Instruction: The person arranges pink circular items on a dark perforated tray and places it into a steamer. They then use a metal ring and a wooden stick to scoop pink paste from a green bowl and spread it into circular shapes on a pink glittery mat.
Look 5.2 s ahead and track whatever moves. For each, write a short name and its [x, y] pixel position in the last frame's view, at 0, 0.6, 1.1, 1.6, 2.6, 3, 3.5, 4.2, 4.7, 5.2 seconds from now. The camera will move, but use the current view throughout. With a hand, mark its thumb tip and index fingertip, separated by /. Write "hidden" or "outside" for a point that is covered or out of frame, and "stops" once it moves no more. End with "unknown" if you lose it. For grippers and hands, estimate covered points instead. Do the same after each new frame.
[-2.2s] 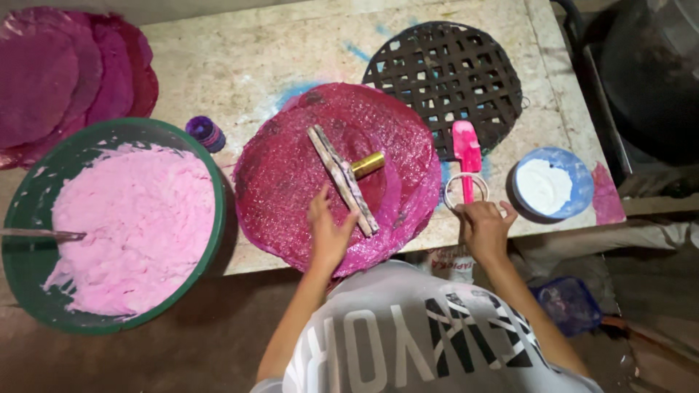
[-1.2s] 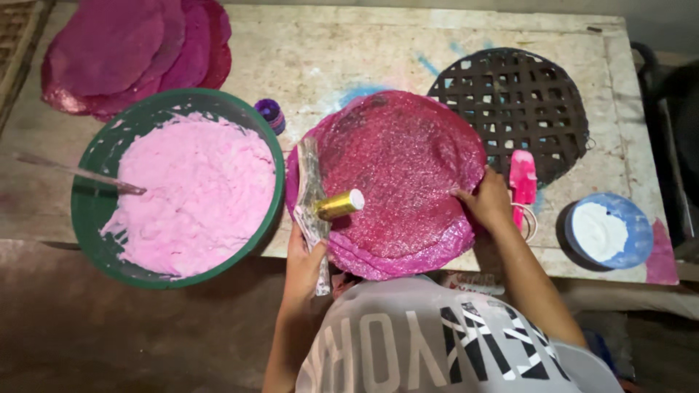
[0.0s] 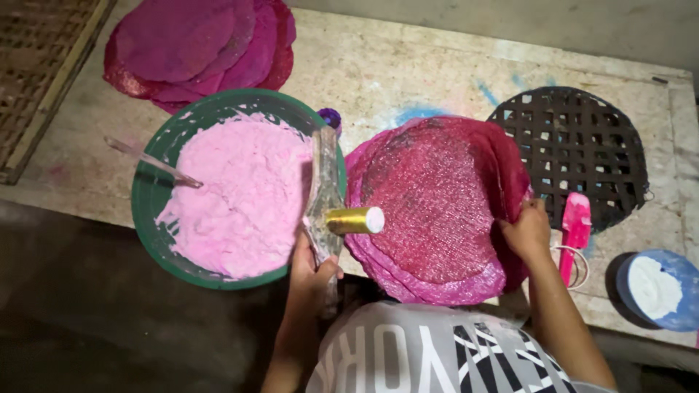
wooden dough press with gold cylinder: [327, 221] [272, 214] [268, 247] [249, 243] [193, 258] [169, 249] [157, 241] [208, 222] [349, 197] [351, 196]
bunch of red round mesh mats: [442, 199] [470, 87] outside [221, 28] [221, 28] [221, 28] [221, 28] [221, 28] hidden hidden
bunch of red and purple mesh mats: hidden [485, 239] [371, 67] [386, 81] [377, 82] [414, 10] [274, 46] [264, 52] stops
stack of pink glittery mesh mats: [431, 282] [431, 282] [431, 282] [431, 282] [431, 282] [431, 282] [431, 282] [431, 282] [482, 213] [516, 218]
left hand: [335, 259]/[324, 222] [285, 253]/[273, 224] [289, 282]/[265, 250] [274, 276]/[252, 244] [234, 284]/[198, 267] [205, 279]/[180, 255] [192, 277]/[164, 256] [231, 265]/[223, 229] [349, 241]/[344, 205] [350, 241]/[345, 203]
right hand: [499, 221]/[517, 206] [555, 36]/[547, 11] outside [383, 62]/[391, 48] [407, 83]/[425, 59] outside [277, 79]/[262, 36] [524, 212]/[568, 186] [494, 263]/[538, 254] [526, 259]/[531, 240]

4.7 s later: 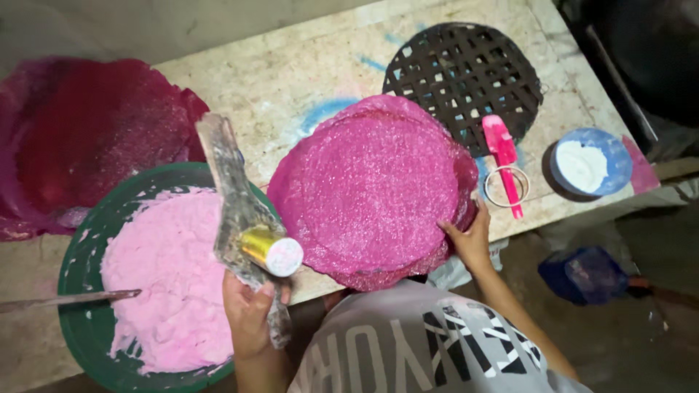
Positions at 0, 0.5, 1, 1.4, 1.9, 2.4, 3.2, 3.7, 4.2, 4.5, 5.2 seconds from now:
wooden dough press with gold cylinder: [247, 238] [252, 234] [253, 240] [352, 169] [294, 176] [136, 200] [293, 195] [324, 196] [323, 238] [321, 279] [326, 184]
stack of pink glittery mesh mats: [371, 191] [397, 181] [587, 112] [527, 100] [446, 116] [290, 76] [408, 108] [409, 138] [405, 124] stops
blue bowl of white powder: [591, 163] [591, 163] [591, 163] [591, 163] [591, 163] [544, 116] hidden hidden hidden hidden hidden
thin pale ring mold: [507, 186] [507, 186] [507, 186] [507, 186] [507, 186] [507, 186] [507, 186] [507, 186] [534, 154] [554, 134] [406, 142]
left hand: [267, 281]/[252, 245] [273, 278]/[257, 242] [278, 270]/[263, 244] [360, 178]/[356, 168] [329, 190]/[339, 182] [221, 191]/[231, 165] [323, 197]/[340, 185] [347, 200]/[339, 195] [344, 258]/[335, 245] [332, 299]/[323, 279] [358, 213]/[370, 188]
right hand: [441, 220]/[474, 192] [461, 204]/[460, 184] [591, 186]/[603, 167] [576, 185]/[574, 160] [556, 151]/[537, 142] [564, 134]/[564, 119] [470, 119]/[449, 107] [498, 155]/[503, 129] [531, 157]/[542, 146] [555, 138]/[559, 130] [380, 195]/[360, 214]

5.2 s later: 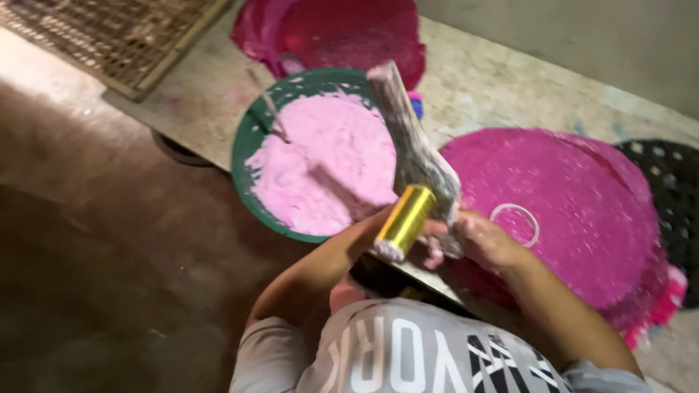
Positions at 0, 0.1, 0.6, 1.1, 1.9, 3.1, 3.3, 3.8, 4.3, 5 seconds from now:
wooden dough press with gold cylinder: [424, 186] [403, 192] [300, 266] [241, 252] [161, 116] [220, 100] [211, 86] [261, 110] [248, 81] [243, 71]
long flat scooping stick: [273, 111] [273, 111] [273, 111] [273, 111] [279, 83] [318, 154] [318, 171] [322, 128] [279, 83] [322, 137]
left hand: [427, 230]/[454, 221] [388, 221]/[410, 206] [306, 252]/[326, 230] [241, 227]/[256, 220] [170, 153]/[195, 134] [242, 116]/[246, 116] [234, 101]/[235, 103] [267, 132]/[252, 82] [253, 98]/[235, 69] [248, 95]/[228, 56]
right hand: [457, 234]/[426, 233] [447, 221]/[422, 224] [326, 263]/[323, 218] [254, 240]/[288, 234] [263, 112]/[245, 96] [322, 162]/[312, 146] [322, 167]/[310, 155] [316, 127]/[309, 121] [291, 116]/[275, 83] [320, 143]/[317, 129]

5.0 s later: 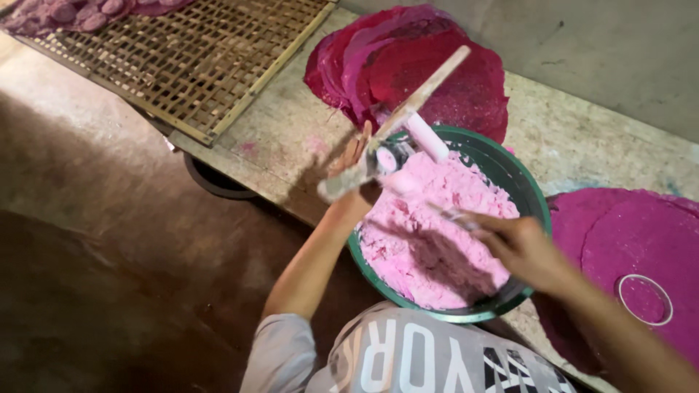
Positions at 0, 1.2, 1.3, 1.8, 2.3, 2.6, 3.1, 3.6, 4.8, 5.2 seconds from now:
wooden dough press with gold cylinder: [388, 147] [377, 159] [382, 156] [377, 153] [397, 186] [359, 171] [359, 168] [354, 149] [578, 341] [590, 318]
long flat scooping stick: [453, 216] [451, 180] [431, 195] [419, 204] [472, 211] [463, 189] [463, 192] [430, 197] [523, 198] [523, 198]
left hand: [386, 170]/[378, 132] [381, 172]/[369, 142] [383, 167]/[362, 132] [377, 164]/[368, 133] [401, 202]/[396, 158] [372, 188]/[368, 152] [363, 182]/[366, 172] [366, 171]/[357, 140] [527, 335]/[542, 315] [565, 344]/[584, 321]
right hand: [477, 235]/[467, 216] [499, 223]/[471, 181] [460, 226]/[440, 186] [442, 233]/[432, 202] [444, 220]/[432, 205] [500, 215]/[463, 179] [471, 217]/[440, 184] [438, 223]/[425, 197] [650, 376]/[666, 353] [631, 357]/[678, 288]

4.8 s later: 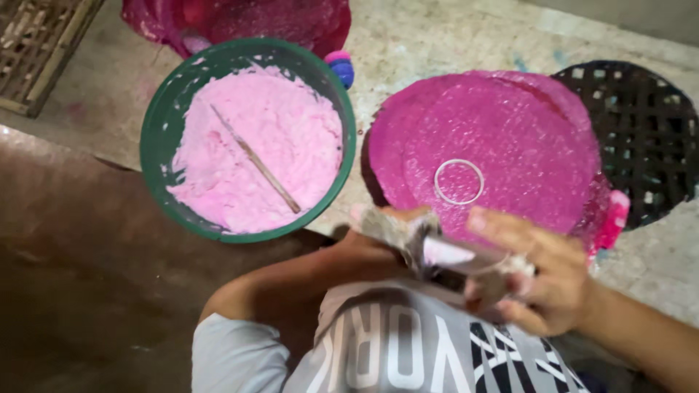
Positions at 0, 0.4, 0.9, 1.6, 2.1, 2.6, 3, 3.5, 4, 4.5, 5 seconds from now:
wooden dough press with gold cylinder: [453, 262] [461, 236] [571, 226] [631, 207] [526, 236] [504, 193] [523, 194] [503, 188] [513, 180] [609, 175] [655, 214]
thin pale ring mold: [459, 181] [459, 181] [459, 181] [472, 186] [495, 205] [495, 205] [495, 205] [495, 205] [495, 205] [490, 193] [464, 144]
left hand: [422, 263]/[433, 237] [450, 263]/[466, 234] [450, 171]/[447, 135] [444, 213]/[452, 201] [438, 120]/[515, 105] [416, 116]/[431, 123] [444, 123]/[456, 129] [427, 107]/[442, 120] [436, 104]/[451, 115] [469, 211]/[476, 150] [450, 178]/[451, 107]
right hand: [503, 287]/[506, 267] [490, 270]/[522, 185] [562, 308]/[550, 256] [598, 288]/[598, 233] [585, 256]/[538, 286] [542, 205]/[548, 263] [561, 208]/[571, 255] [540, 206]/[540, 248] [546, 196]/[547, 232] [628, 239]/[572, 224] [670, 274]/[607, 233]

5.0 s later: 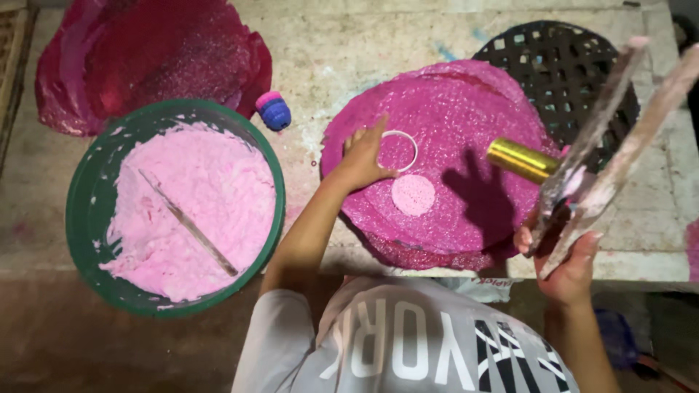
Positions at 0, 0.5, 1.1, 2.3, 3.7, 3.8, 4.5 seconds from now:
wooden dough press with gold cylinder: [581, 183] [516, 153] [421, 138] [421, 124] [161, 278] [135, 258] [108, 253]
long flat scooping stick: [188, 223] [188, 223] [188, 223] [188, 223] [188, 223] [188, 223] [214, 147]
left hand: [401, 181]/[387, 114] [382, 182]/[389, 174] [333, 89]/[348, 98] [347, 81]/[355, 91] [168, 290]/[169, 275] [149, 278]/[147, 264] [144, 255]/[152, 256]
right hand: [602, 238]/[547, 208] [558, 189]/[504, 187] [460, 131]/[470, 174] [458, 117]/[476, 145] [210, 182]/[190, 172] [166, 180]/[131, 156] [245, 149]/[237, 137]

